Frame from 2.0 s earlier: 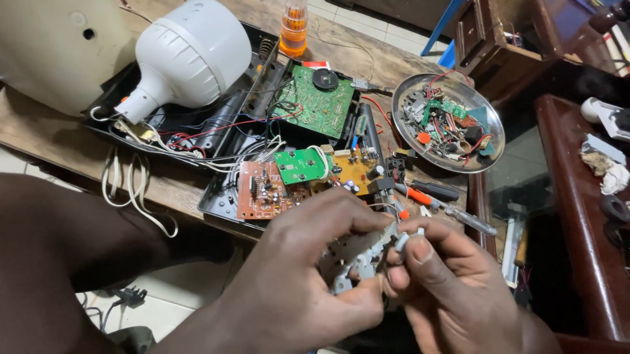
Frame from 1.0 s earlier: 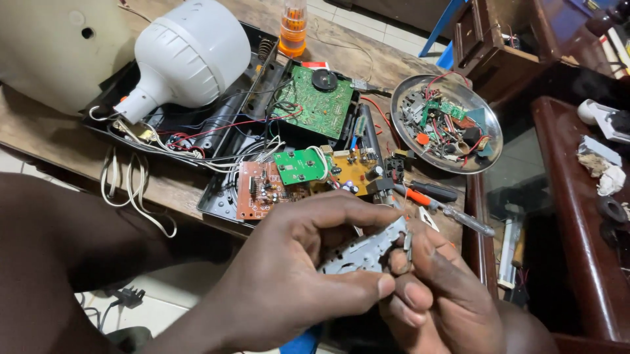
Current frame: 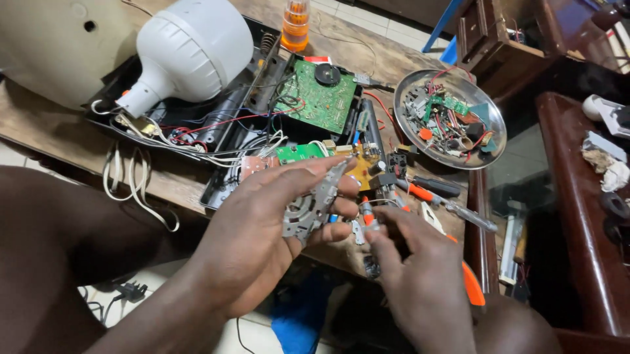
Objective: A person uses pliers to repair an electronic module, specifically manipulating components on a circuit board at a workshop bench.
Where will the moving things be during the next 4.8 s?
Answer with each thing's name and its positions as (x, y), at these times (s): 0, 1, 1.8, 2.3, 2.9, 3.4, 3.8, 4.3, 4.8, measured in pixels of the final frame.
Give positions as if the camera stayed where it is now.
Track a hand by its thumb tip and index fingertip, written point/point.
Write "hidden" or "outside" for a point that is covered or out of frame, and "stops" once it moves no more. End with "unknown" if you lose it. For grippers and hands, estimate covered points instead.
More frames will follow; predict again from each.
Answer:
grey perforated metal mechanism plate: (315, 205) (333, 218) (375, 201) (370, 202) (343, 187) (353, 193) (334, 185) (327, 184) (320, 183)
orange-handled pliers: (449, 246) (449, 246) (449, 246) (449, 246) (449, 246) (449, 246) (449, 246) (443, 248) (463, 244)
left hand: (322, 169)/(351, 168) (327, 182)/(360, 172) (350, 202)/(357, 189) (359, 220)/(366, 182) (347, 198)/(360, 185) (358, 211)/(371, 198) (349, 203)/(351, 179) (345, 195)/(346, 184) (339, 186)/(346, 178)
right hand: (371, 235)/(372, 216) (357, 223)/(356, 212) (403, 211)/(415, 190) (400, 215)/(415, 183) (361, 219)/(364, 209) (373, 216)/(373, 215) (444, 228)/(443, 229) (425, 270)/(457, 291) (465, 268)/(472, 284)

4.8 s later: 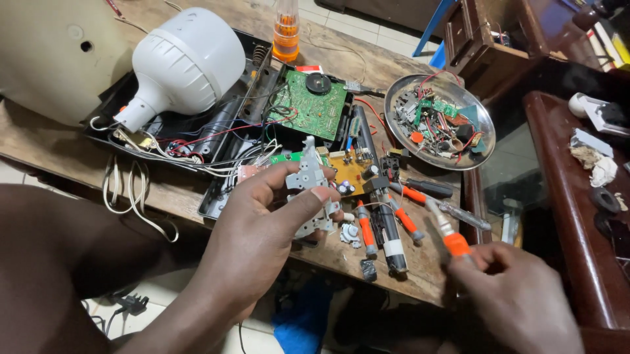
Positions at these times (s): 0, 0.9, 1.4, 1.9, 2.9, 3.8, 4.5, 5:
grey perforated metal mechanism plate: (311, 187) (295, 196) (285, 207) (287, 210) (292, 184) (305, 182) (302, 187) (293, 190)
orange-handled pliers: (454, 241) (350, 221) (347, 237) (347, 235) (352, 223) (347, 225) (358, 231) (362, 222)
left hand: (329, 189)/(336, 181) (322, 190)/(326, 206) (314, 177)/(298, 225) (310, 175)/(293, 223) (316, 182)/(318, 152) (318, 178)/(332, 153) (319, 198)/(328, 154) (309, 167)/(332, 155)
right hand: (457, 264)/(465, 280) (353, 247)/(353, 235) (330, 249)/(344, 241) (348, 251)/(339, 233) (348, 243)/(347, 233) (349, 242)/(337, 236) (342, 239)/(359, 244) (359, 232)/(357, 223)

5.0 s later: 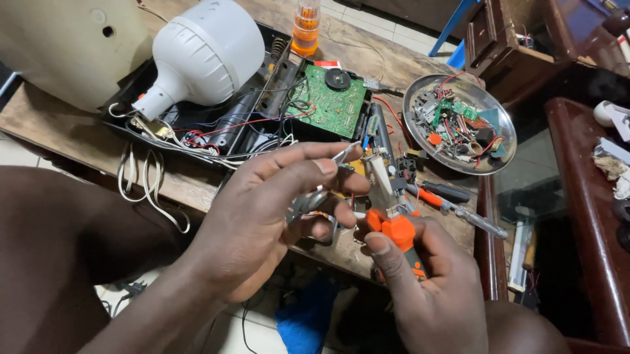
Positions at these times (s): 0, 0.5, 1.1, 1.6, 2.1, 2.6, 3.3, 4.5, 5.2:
grey perforated metal mechanism plate: (315, 189) (318, 190) (327, 184) (342, 174) (347, 172) (330, 179) (330, 170) (329, 181) (318, 199)
orange-handled pliers: (391, 226) (392, 225) (382, 227) (379, 227) (373, 231) (377, 229) (374, 232) (369, 235) (373, 247)
left hand: (334, 166)/(355, 155) (326, 158)/(356, 158) (338, 170)/(363, 158) (349, 189)/(362, 157) (344, 188)/(358, 154) (328, 168)/(354, 152) (329, 173)/(354, 144) (328, 160)/(347, 148) (322, 155)/(325, 204)
right hand: (378, 235)/(375, 225) (376, 239)/(378, 230) (367, 239)/(367, 226) (364, 237)/(365, 216) (355, 238)/(361, 245) (357, 239)/(363, 237) (357, 241)/(345, 231) (349, 244)/(360, 240) (354, 256)/(366, 235)

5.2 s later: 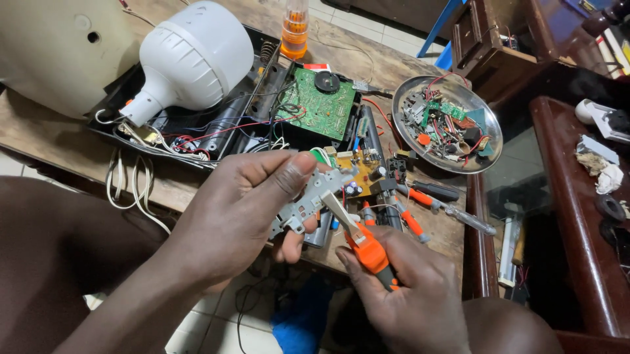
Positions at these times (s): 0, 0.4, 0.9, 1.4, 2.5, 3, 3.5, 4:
grey perforated metal mechanism plate: (309, 200) (319, 192) (314, 195) (309, 190) (282, 194) (312, 202) (320, 192) (322, 199)
orange-handled pliers: (365, 246) (371, 240) (367, 238) (358, 239) (342, 257) (367, 245) (371, 239) (372, 248)
left hand: (312, 157)/(317, 205) (313, 150)/(333, 183) (320, 157)/(341, 178) (314, 153)/(330, 173) (308, 188)/(297, 193) (333, 178)/(332, 185) (332, 175)/(327, 177) (333, 184)/(335, 173)
right hand: (347, 256)/(359, 235) (347, 253)/(353, 238) (345, 249)/(351, 241) (336, 252)/(336, 235) (348, 276)/(314, 274) (360, 263)/(335, 244) (377, 259)/(344, 245) (395, 260)/(330, 262)

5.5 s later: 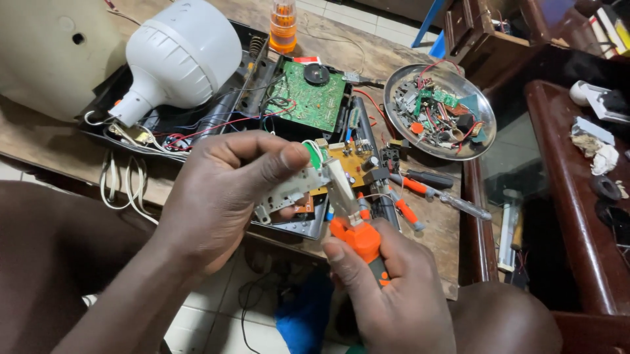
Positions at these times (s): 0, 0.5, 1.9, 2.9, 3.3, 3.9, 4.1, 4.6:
grey perforated metal mechanism plate: (290, 189) (283, 190) (275, 181) (280, 183) (280, 195) (287, 183) (297, 185) (303, 183)
orange-handled pliers: (356, 236) (329, 246) (318, 241) (334, 229) (317, 256) (410, 226) stops
left hand: (303, 152)/(305, 164) (278, 154)/(278, 168) (284, 130)/(244, 185) (298, 134)/(248, 191) (286, 135)/(277, 185) (309, 152)/(297, 167) (318, 161)/(307, 169) (326, 175)/(327, 165)
right hand: (333, 243)/(347, 270) (326, 262)/(314, 293) (302, 248)/(290, 288) (312, 236)/(334, 245) (325, 268)/(298, 298) (392, 236)/(403, 220) (399, 235)/(406, 219) (399, 234)/(402, 211)

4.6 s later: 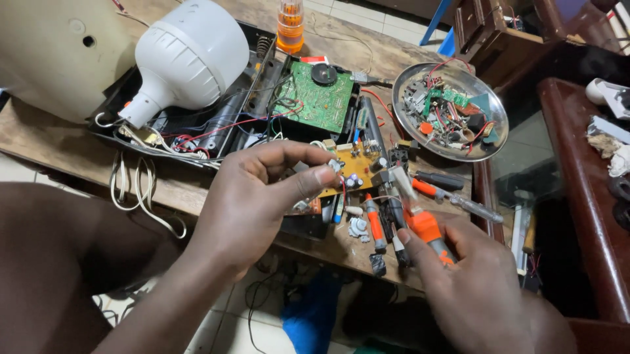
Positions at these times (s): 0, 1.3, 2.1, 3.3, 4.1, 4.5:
grey perforated metal mechanism plate: (310, 184) (320, 178) (308, 181) (305, 181) (311, 173) (324, 177)
orange-handled pliers: (421, 224) (395, 230) (367, 229) (361, 231) (356, 228) (362, 235)
left hand: (334, 175)/(334, 165) (340, 178)/(347, 166) (306, 147)/(321, 145) (307, 152)/(341, 133) (314, 150)/(352, 132) (326, 167)/(360, 150)
right hand: (408, 235)/(411, 212) (379, 246)/(381, 232) (359, 248)/(342, 230) (364, 252)/(332, 233) (362, 264)/(337, 231) (365, 260)/(339, 232)

